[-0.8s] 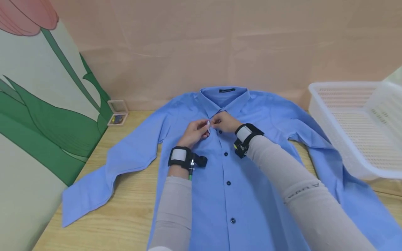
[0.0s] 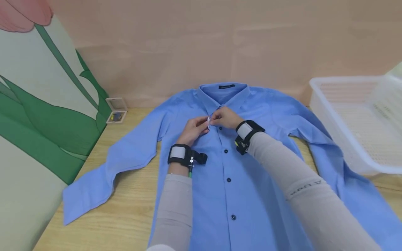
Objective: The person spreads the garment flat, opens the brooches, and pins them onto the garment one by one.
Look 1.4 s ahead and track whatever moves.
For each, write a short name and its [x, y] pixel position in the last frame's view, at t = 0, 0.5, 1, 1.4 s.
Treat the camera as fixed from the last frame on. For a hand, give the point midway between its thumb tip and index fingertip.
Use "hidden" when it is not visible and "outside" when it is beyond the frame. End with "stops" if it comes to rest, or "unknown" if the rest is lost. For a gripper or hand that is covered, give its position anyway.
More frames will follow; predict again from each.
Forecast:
right hand: [221, 123] [222, 123] [249, 119] unknown

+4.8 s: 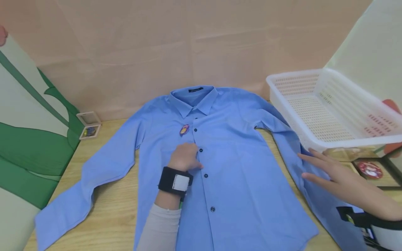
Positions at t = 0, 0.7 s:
right hand: [311, 164] [348, 163]

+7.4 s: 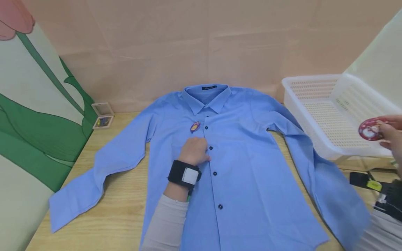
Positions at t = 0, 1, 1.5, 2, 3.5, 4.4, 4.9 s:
round red badge with white back: [372, 129] [304, 116] [284, 114] [264, 112] [235, 121] [227, 121] [224, 118]
left hand: [217, 158] [217, 157] [218, 158] [218, 158] [217, 155] [227, 119] [232, 119]
right hand: [389, 119] [320, 109] unknown

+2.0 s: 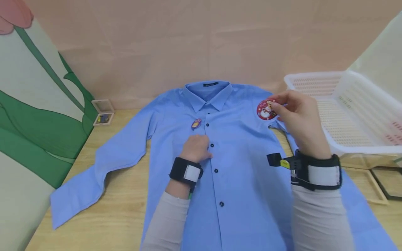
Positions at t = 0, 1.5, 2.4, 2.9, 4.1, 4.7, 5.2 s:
round red badge with white back: [267, 109] [237, 118] [229, 118] [226, 116] stops
left hand: [219, 155] [219, 153] [229, 117] [234, 117] [235, 120] [235, 118] [230, 115]
right hand: [280, 101] [249, 110] [243, 111] [240, 108] [237, 111] stops

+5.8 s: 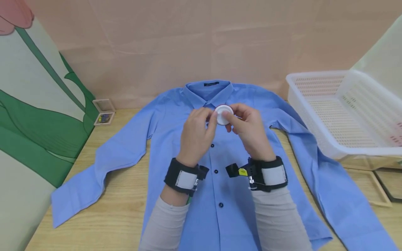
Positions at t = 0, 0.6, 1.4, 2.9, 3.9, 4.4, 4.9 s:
round red badge with white back: [224, 115] [222, 115] [217, 115] [189, 124] [190, 131] [193, 134] [194, 134]
left hand: [228, 117] [226, 116] [227, 113] [203, 123] [203, 132] stops
right hand: [234, 113] [233, 113] [229, 113] [213, 127] [210, 135] stops

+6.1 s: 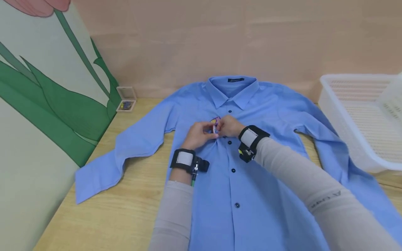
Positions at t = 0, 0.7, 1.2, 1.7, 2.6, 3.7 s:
left hand: [227, 129] [227, 125] [226, 125] [228, 126] [232, 130] [217, 140]
right hand: [229, 134] [229, 128] [226, 127] [227, 128] [242, 131] [250, 133]

